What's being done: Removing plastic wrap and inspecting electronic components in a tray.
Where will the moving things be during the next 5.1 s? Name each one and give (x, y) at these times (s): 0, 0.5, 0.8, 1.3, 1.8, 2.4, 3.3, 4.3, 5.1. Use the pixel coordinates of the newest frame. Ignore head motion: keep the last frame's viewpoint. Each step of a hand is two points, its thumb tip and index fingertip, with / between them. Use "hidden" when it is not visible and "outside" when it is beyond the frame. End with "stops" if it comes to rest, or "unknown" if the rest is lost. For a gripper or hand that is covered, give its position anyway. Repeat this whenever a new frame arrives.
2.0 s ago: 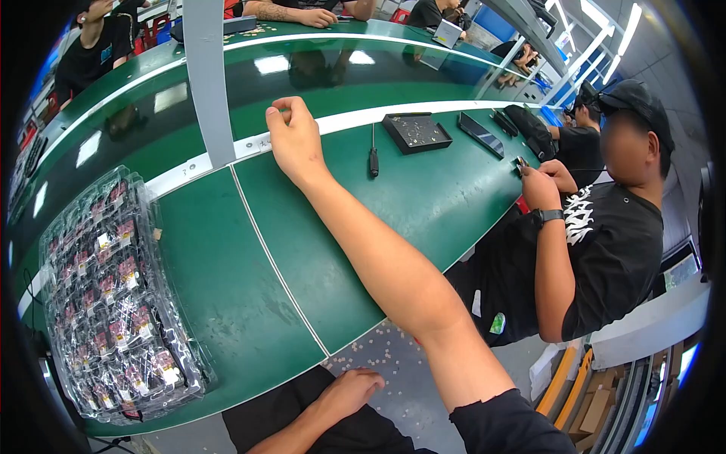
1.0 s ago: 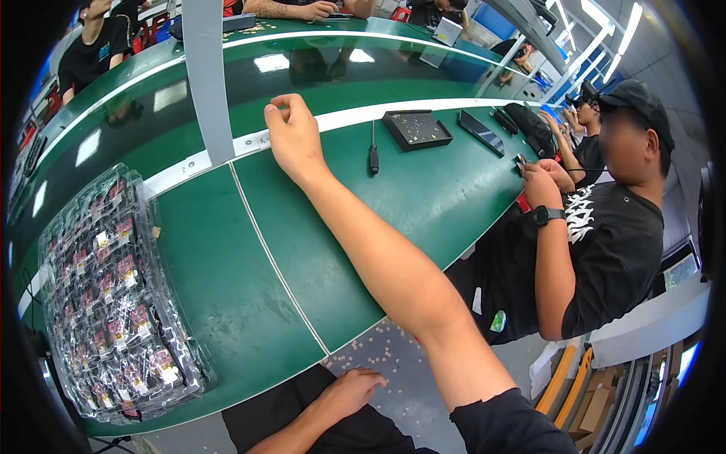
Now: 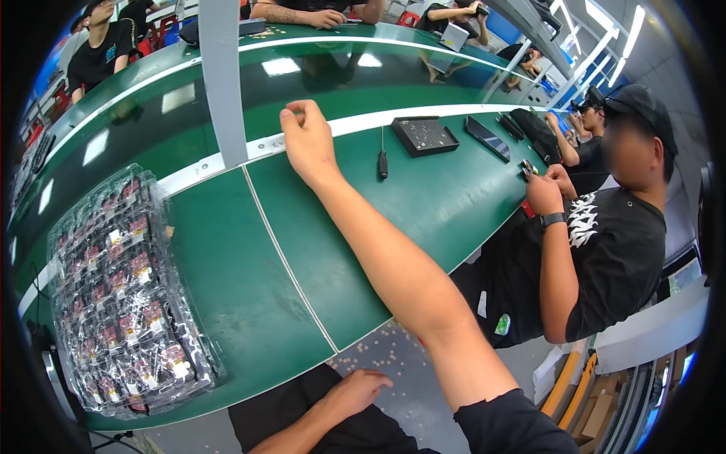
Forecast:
metal tweezers: (297, 113) (298, 119) (299, 119) (298, 119) (287, 121) (285, 121) (288, 115) (408, 105) (438, 152)
left hand: (375, 388)/(388, 382) (382, 387)/(394, 383) (376, 385)/(387, 381) (371, 375)/(374, 367) (380, 372)/(377, 365) stops
right hand: (284, 111)/(289, 110) (289, 119)/(293, 113) (293, 123)/(295, 112) (292, 122)/(293, 111) (284, 126)/(286, 114) (282, 128)/(281, 115) (291, 121)/(282, 111) (411, 118)/(416, 109) (440, 156)/(445, 150)

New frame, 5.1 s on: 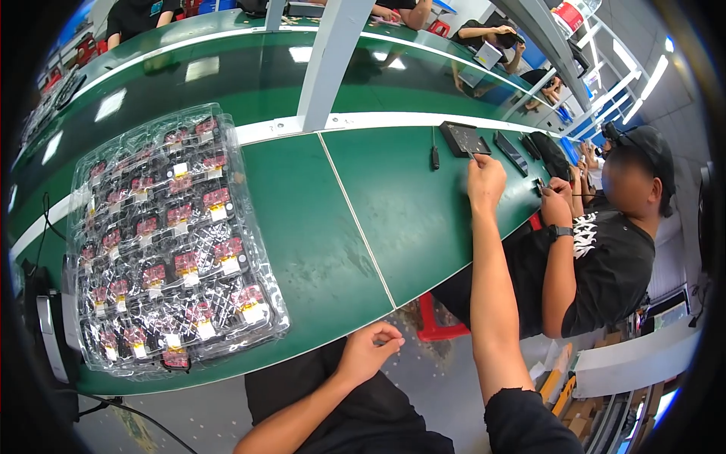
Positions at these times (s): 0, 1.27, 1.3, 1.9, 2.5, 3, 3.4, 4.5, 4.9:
metal tweezers: (472, 155) (466, 149) (455, 149) (409, 221) (405, 219) (408, 220) (408, 222) (370, 277) (297, 250)
clear plastic tray lid: (170, 236) (170, 236) (170, 236) (170, 236) (170, 236) (170, 236) (170, 236) (157, 227) (141, 232)
black module with red circuit board: (175, 355) (175, 355) (175, 355) (175, 355) (175, 355) (175, 355) (176, 338) (181, 340) (172, 342)
left hand: (402, 341)/(398, 338) (403, 339)/(400, 336) (400, 339)/(398, 336) (403, 337)/(401, 330) (405, 338)/(402, 333) (281, 399)/(280, 393) (183, 363)/(167, 343) (169, 342)/(150, 335) (196, 390)/(190, 394)
right hand: (474, 159)/(478, 155) (475, 158)/(476, 150) (465, 161)/(466, 152) (419, 233)/(417, 228) (415, 234)/(415, 226) (420, 236)/(419, 228) (416, 237)/(417, 230) (330, 304)/(315, 286) (247, 291)/(243, 265)

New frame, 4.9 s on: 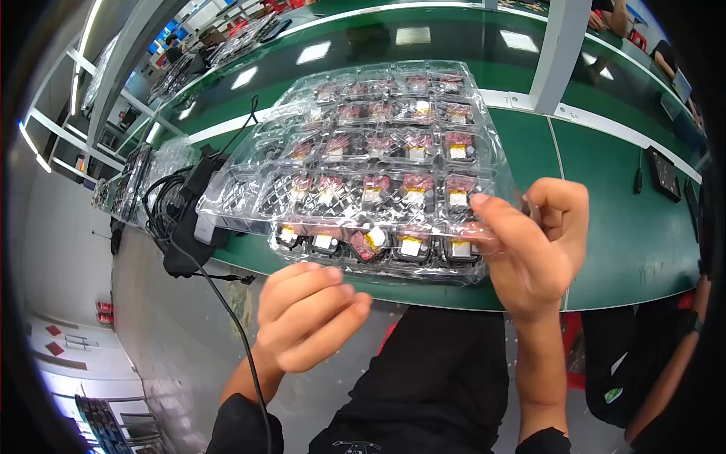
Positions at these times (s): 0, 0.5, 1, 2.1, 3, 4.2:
metal tweezers: (526, 204) (529, 206) (534, 212) (540, 217) (526, 214) (524, 213)
black module with red circuit board: (368, 243) (371, 241) (372, 242) (369, 236) (369, 230) (377, 231)
left hand: (360, 293)/(356, 292) (360, 271)/(369, 254) (364, 274)/(368, 252) (366, 273)/(374, 246) (355, 266)/(369, 238) (370, 267)/(372, 256)
right hand: (464, 226)/(479, 197) (472, 230)/(489, 202) (465, 230)/(486, 205) (460, 237)/(483, 211) (457, 235)/(477, 212) (457, 241)/(475, 213)

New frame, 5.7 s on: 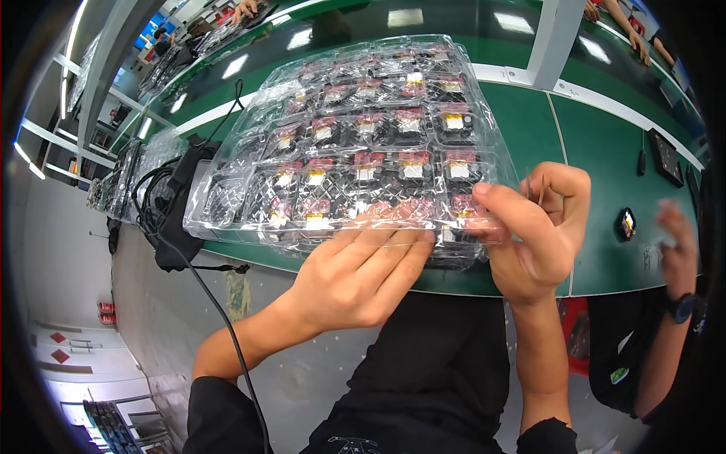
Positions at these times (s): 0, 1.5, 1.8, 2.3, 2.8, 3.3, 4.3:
metal tweezers: (530, 182) (528, 177) (522, 176) (523, 175) (544, 180) (552, 184) (559, 187)
left hand: (401, 259)/(421, 234) (410, 255)/(419, 238) (409, 254)/(420, 239) (395, 250)/(420, 237) (446, 261)/(460, 232) (451, 258)/(463, 233) (332, 252)/(322, 223)

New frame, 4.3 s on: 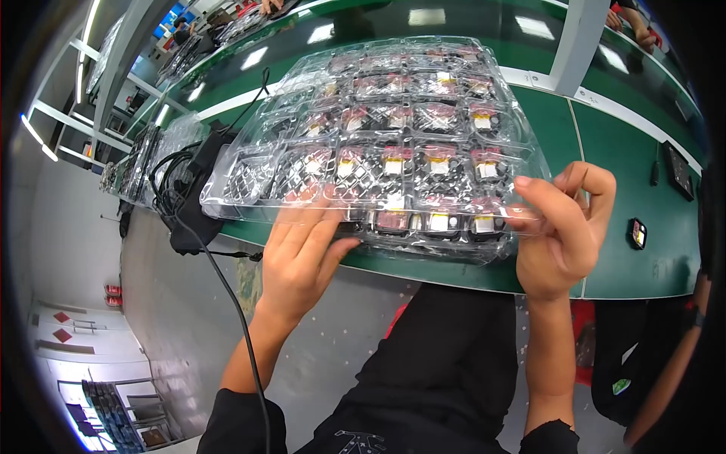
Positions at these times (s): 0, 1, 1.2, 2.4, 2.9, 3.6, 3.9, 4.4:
metal tweezers: (579, 187) (597, 181) (604, 180) (657, 189) (664, 201) stops
clear plastic tray lid: (380, 127) (376, 129) (372, 113) (551, 39) (576, 44) (583, 58) (581, 57) (576, 55)
left hand: (354, 242)/(347, 212) (342, 248)/(332, 207) (315, 235)/(310, 198) (406, 158)/(413, 119) (471, 55)/(467, 46) (473, 66)/(466, 52) (480, 52)/(471, 52) (480, 55)/(470, 58)
right hand: (492, 207)/(513, 180) (504, 207)/(535, 172) (517, 200)/(544, 171) (615, 188)/(614, 162) (629, 192)/(621, 168) (628, 198)/(623, 172) (626, 197)/(622, 174) unknown

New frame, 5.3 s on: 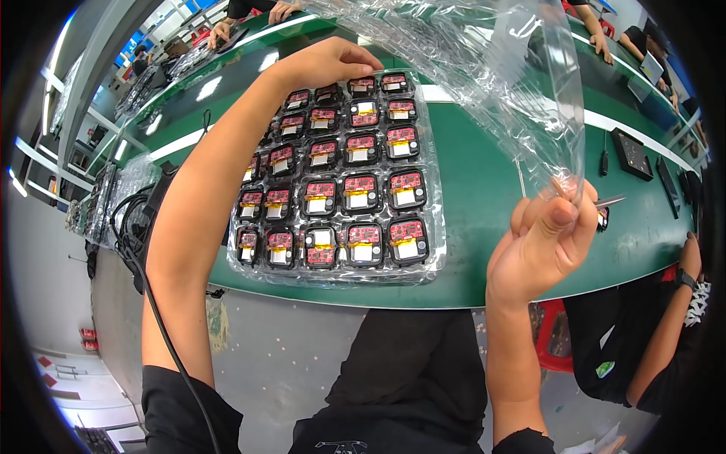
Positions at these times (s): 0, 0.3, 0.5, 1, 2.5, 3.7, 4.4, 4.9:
clear plastic tray lid: (482, 62) (486, 65) (473, 61) (487, 76) (466, 51) (456, 38) (465, 47) (462, 47)
left hand: (372, 71)/(379, 67) (395, 57)/(378, 70) (387, 59)/(368, 64) (387, 58)/(370, 61) (327, 120)/(365, 87) (309, 102)/(332, 76) (307, 118)/(334, 98) (334, 109)/(362, 92)

